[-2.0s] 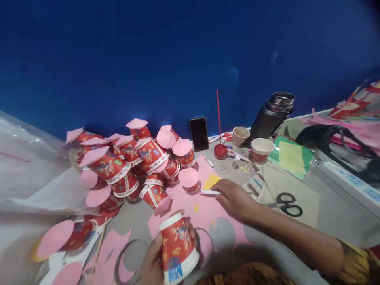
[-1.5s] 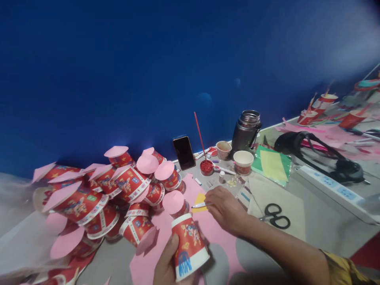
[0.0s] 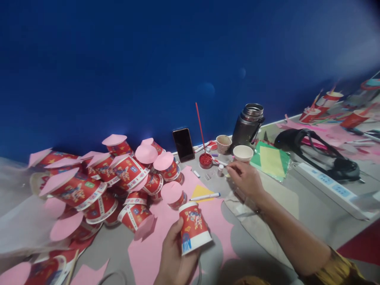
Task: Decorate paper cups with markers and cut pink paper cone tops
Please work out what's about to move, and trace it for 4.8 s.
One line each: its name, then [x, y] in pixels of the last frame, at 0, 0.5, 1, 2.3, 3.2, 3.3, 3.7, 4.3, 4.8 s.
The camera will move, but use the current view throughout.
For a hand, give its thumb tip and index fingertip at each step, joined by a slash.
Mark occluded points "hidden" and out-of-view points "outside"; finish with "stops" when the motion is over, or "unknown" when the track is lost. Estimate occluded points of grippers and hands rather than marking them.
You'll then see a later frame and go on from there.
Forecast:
white marker with red tip: [221, 163] [221, 163] [222, 162] [227, 214] [226, 240] stops
right hand: [229, 168]/[226, 169] [229, 168]/[229, 167] [229, 166]/[229, 166] [231, 207]/[224, 210] [226, 239]/[221, 243] [225, 239]/[220, 243] [224, 237]/[219, 240] [225, 238]/[221, 243] [224, 238]/[220, 244]

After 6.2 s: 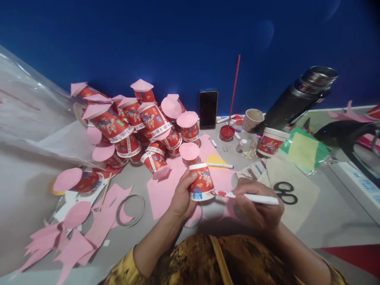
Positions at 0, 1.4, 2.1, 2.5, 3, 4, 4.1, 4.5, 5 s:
right hand: [235, 195]/[234, 201] [237, 195]/[236, 203] [240, 197]/[239, 201] [234, 203]/[231, 205] [233, 200]/[229, 208] [235, 199]/[233, 207] [236, 199]/[235, 205] [239, 199]/[238, 204] [241, 200]/[240, 205]

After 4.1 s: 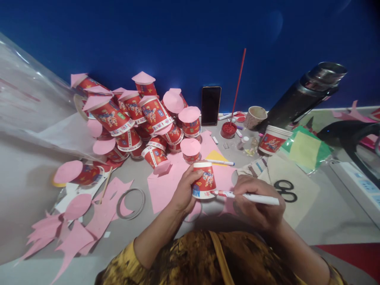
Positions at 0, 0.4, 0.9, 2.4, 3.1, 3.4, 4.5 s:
white marker with red tip: [245, 197] [247, 196] [248, 196] [250, 196] [250, 196] [248, 197] [264, 186]
right hand: [236, 194]/[236, 201] [239, 195]/[238, 200] [241, 196]/[241, 201] [242, 195]/[241, 200] [242, 194]/[241, 202] [242, 194]/[240, 203] [252, 182]/[253, 185]

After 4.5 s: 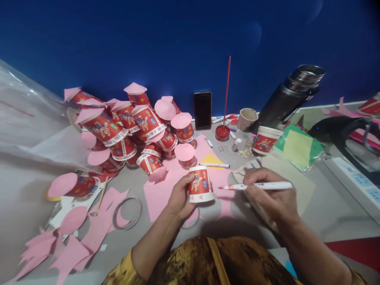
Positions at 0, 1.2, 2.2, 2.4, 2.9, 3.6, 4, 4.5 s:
white marker with red tip: [255, 187] [244, 197] [245, 197] [242, 199] [244, 198] [249, 193] [245, 197] [245, 198]
right hand: [244, 184]/[245, 187] [233, 198]/[234, 202] [235, 195]/[235, 202] [232, 198]/[232, 203] [234, 195]/[235, 202] [241, 190]/[242, 194] [236, 197]/[236, 199] [235, 198]/[237, 202]

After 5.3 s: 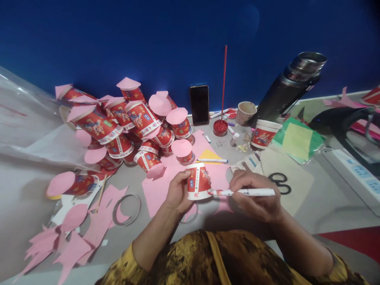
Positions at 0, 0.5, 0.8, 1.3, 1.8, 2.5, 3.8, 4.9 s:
right hand: [233, 193]/[233, 196] [232, 191]/[233, 196] [231, 190]/[233, 195] [231, 193]/[232, 198] [232, 192]/[235, 196] [237, 184]/[238, 189] [231, 195]/[232, 200] [230, 194]/[233, 201]

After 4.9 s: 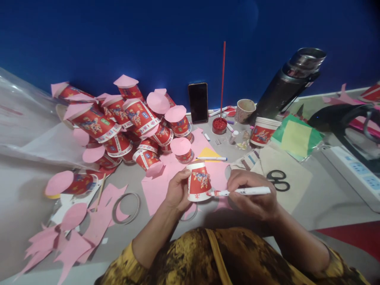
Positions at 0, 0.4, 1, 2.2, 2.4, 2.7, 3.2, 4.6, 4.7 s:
white marker with red tip: [240, 192] [243, 189] [245, 186] [240, 187] [239, 189] [240, 188] [241, 187] [248, 184] [250, 182]
right hand: [229, 191]/[231, 198] [232, 190]/[234, 194] [236, 183]/[237, 190] [225, 190]/[227, 191] [225, 192]/[227, 193] [225, 191]/[227, 192] [226, 186]/[229, 191] [235, 183]/[236, 187] [238, 179]/[240, 182]

